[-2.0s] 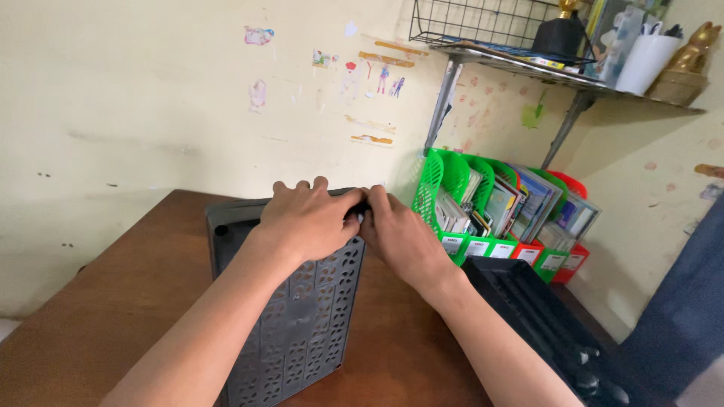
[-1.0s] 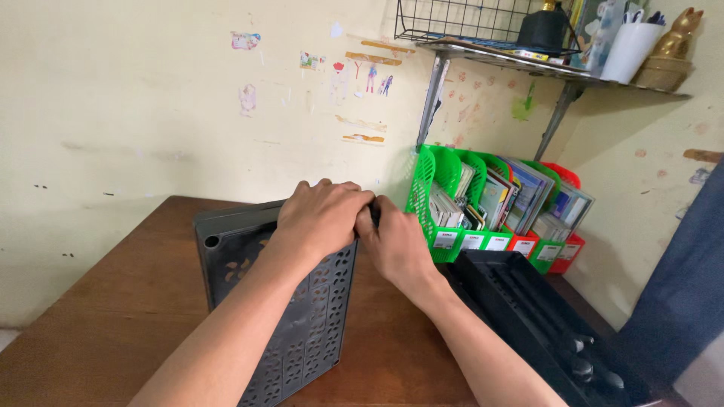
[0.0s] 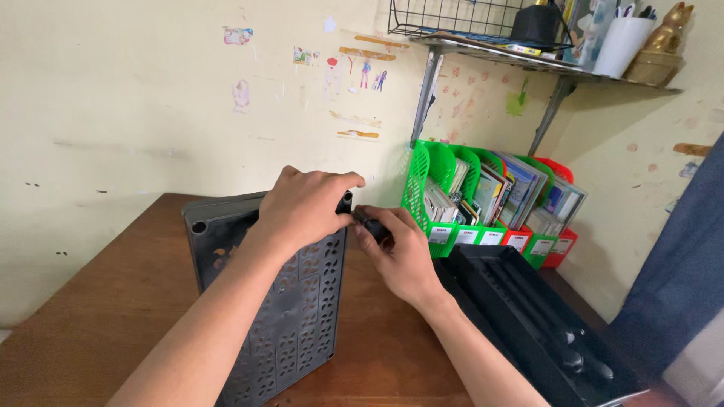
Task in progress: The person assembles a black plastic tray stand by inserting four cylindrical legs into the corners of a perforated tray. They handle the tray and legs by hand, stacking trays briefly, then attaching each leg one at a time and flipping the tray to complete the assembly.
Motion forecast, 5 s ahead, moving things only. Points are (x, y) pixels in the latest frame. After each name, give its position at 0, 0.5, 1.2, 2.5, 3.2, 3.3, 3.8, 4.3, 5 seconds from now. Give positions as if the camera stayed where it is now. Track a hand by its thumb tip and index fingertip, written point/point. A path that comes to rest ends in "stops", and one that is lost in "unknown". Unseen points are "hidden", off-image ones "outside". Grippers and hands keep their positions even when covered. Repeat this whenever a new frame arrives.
black caster wheel: (372, 225) (371, 206) (391, 196) (375, 180) (374, 174) (372, 173) (362, 189) (371, 187) (363, 196)
left hand: (346, 222)/(355, 187) (362, 228)/(361, 202) (383, 203)/(373, 191) (363, 193)/(361, 176) (363, 202)/(359, 177) (357, 197)/(354, 169) (354, 200)/(356, 174) (366, 192)/(358, 174) (354, 210)/(365, 177)
right hand: (361, 232)/(366, 210) (370, 219)/(375, 199) (383, 204)/(395, 180) (385, 199)/(391, 171) (377, 202)/(394, 176) (380, 201)/(392, 176) (369, 201)/(382, 194) (373, 209)/(394, 182) (360, 218)/(372, 179)

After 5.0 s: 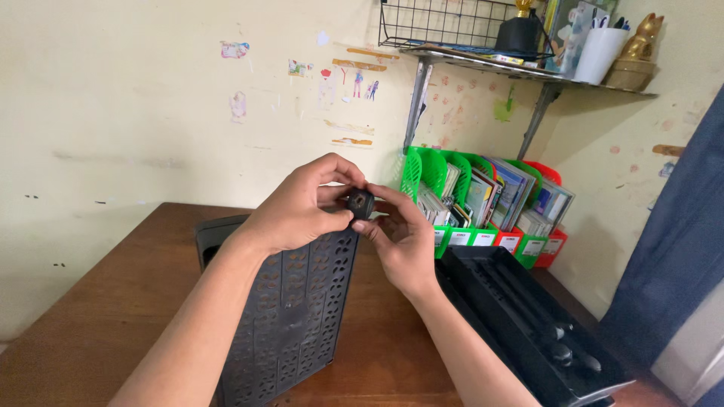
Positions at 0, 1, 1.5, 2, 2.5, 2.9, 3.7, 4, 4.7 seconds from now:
black caster wheel: (360, 203) (402, 231) (473, 265) (566, 326) (586, 360) (580, 365) hidden hidden hidden
left hand: (350, 217)/(361, 186) (365, 232)/(375, 217) (464, 280)/(470, 255) (544, 324)/(548, 309) (566, 356)/(572, 348) (567, 365)/(566, 361) (468, 309)/(464, 302) (381, 256)/(378, 250) (286, 221)/(239, 224)
right hand: (357, 225)/(368, 187) (399, 248)/(407, 216) (471, 279)/(482, 248) (551, 334)/(563, 305) (575, 369)/(589, 346) (585, 376)/(591, 362) (488, 303)/(488, 290) (406, 261)/(405, 247) (287, 190)/(290, 199)

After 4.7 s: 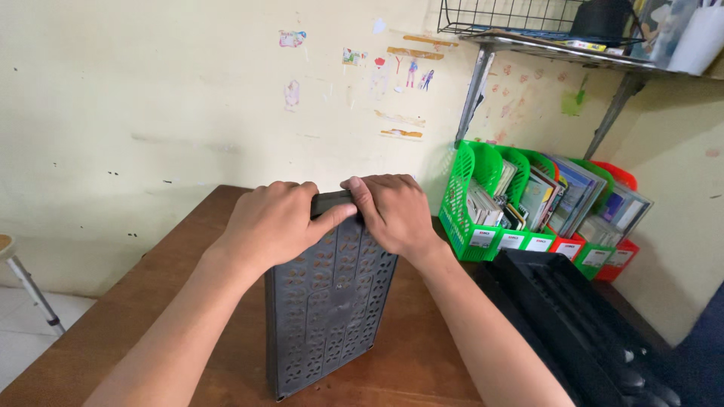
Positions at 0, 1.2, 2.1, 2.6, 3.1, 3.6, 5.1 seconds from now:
black perforated plastic tray: (331, 294) (338, 271) (339, 264) (337, 274) (330, 271) (336, 284) (328, 280)
left hand: (349, 212)/(304, 212) (333, 300)/(319, 297) (324, 316)/(318, 312) (302, 308)/(298, 302) (304, 296)/(287, 288) (257, 290)/(254, 286) (336, 340)/(339, 310)
right hand: (352, 181)/(353, 190) (353, 305)/(363, 300) (357, 320)/(358, 309) (359, 314)/(361, 310) (336, 338)/(336, 310) (394, 304)/(399, 289) (350, 357)/(353, 332)

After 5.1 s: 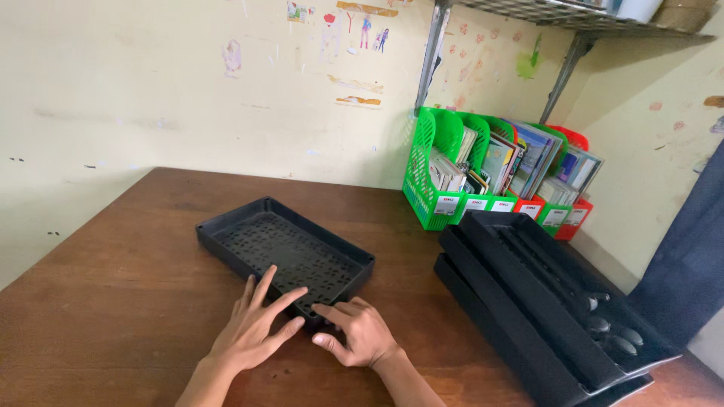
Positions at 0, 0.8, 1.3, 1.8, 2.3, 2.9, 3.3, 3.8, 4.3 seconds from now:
black perforated plastic tray: (285, 258) (299, 254) (300, 257) (298, 266) (292, 264) (295, 269) stops
left hand: (299, 324)/(300, 291) (293, 314)/(283, 281) (298, 328)/(299, 303) (208, 283)/(203, 283) (282, 308)/(285, 280) (281, 321)/(285, 276) (278, 324)/(280, 279) (309, 342)/(315, 311) (386, 362)/(393, 327)
right hand: (316, 340)/(318, 312) (342, 291)/(346, 280) (315, 346)/(307, 309) (345, 293)/(355, 269) (342, 292)/(353, 273) (343, 296)/(350, 274) (344, 302)/(350, 279) (349, 329)/(355, 299) (430, 358)/(438, 329)

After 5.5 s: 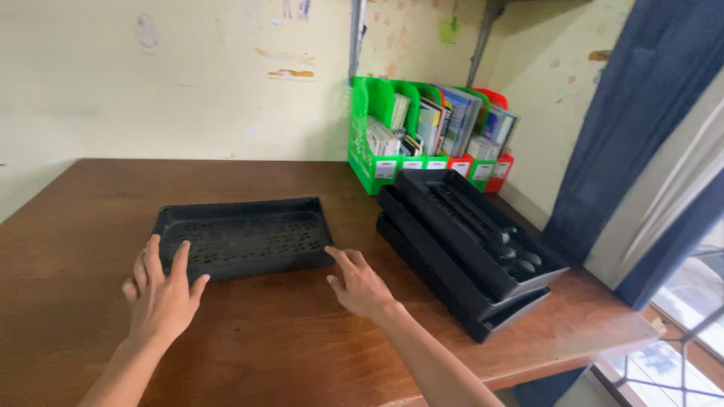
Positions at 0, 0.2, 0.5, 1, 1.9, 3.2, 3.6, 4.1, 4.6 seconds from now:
black perforated plastic tray: (243, 237) (243, 237) (240, 251) (286, 219) (475, 196) (486, 206) (483, 210) stops
left hand: (205, 281)/(187, 249) (172, 299)/(157, 275) (177, 300)/(156, 291) (205, 264)/(198, 254) (400, 164)/(406, 144) (484, 245)/(486, 212) (465, 240)/(466, 208) (411, 239)/(407, 209) (296, 258)/(289, 230)
right hand: (331, 280)/(331, 248) (314, 274)/(317, 242) (325, 271)/(330, 257) (385, 250)/(382, 236) (517, 260)/(533, 251) (526, 257)/(533, 240) (521, 248)/(533, 227) (467, 239)/(484, 215) (348, 251)/(356, 224)

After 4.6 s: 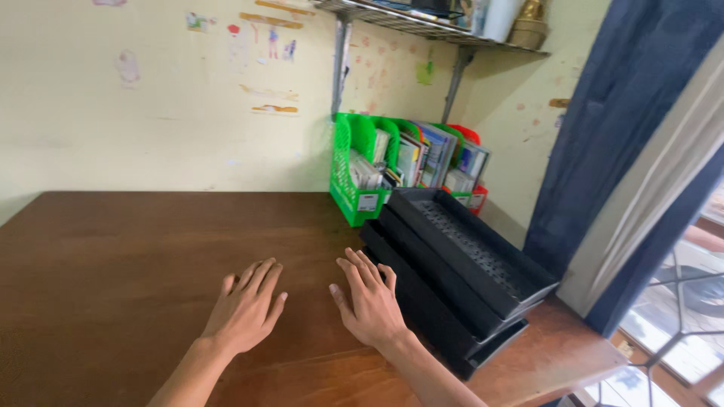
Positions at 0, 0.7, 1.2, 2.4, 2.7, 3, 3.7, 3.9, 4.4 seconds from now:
black perforated plastic tray: (467, 249) (467, 249) (467, 249) (467, 249) (467, 249) (469, 243) (378, 229) (343, 227) (218, 228)
black plastic tray with loose parts: (447, 283) (447, 283) (447, 283) (447, 283) (447, 283) (450, 269) (359, 263) (324, 263) (204, 274)
black plastic tray: (428, 294) (428, 294) (428, 294) (428, 294) (428, 294) (426, 286) (351, 291) (320, 293) (211, 311)
black plastic tray: (419, 319) (419, 319) (419, 319) (419, 319) (419, 319) (420, 308) (352, 319) (323, 318) (225, 336)
left hand: (281, 296)/(275, 267) (130, 373)/(103, 346) (126, 384)/(106, 351) (352, 257)/(328, 240) (367, 234)/(349, 231) (378, 248)/(361, 246) (293, 285)/(279, 277) (250, 295)/(239, 289) (83, 326)/(86, 332)
right hand: (335, 288)/(343, 260) (226, 333)/(232, 301) (228, 342)/(241, 316) (551, 302)/(565, 288) (540, 322)/(543, 315) (519, 319)/(537, 306) (453, 297)/(453, 277) (422, 289)/(421, 268) (326, 272)/(325, 251)

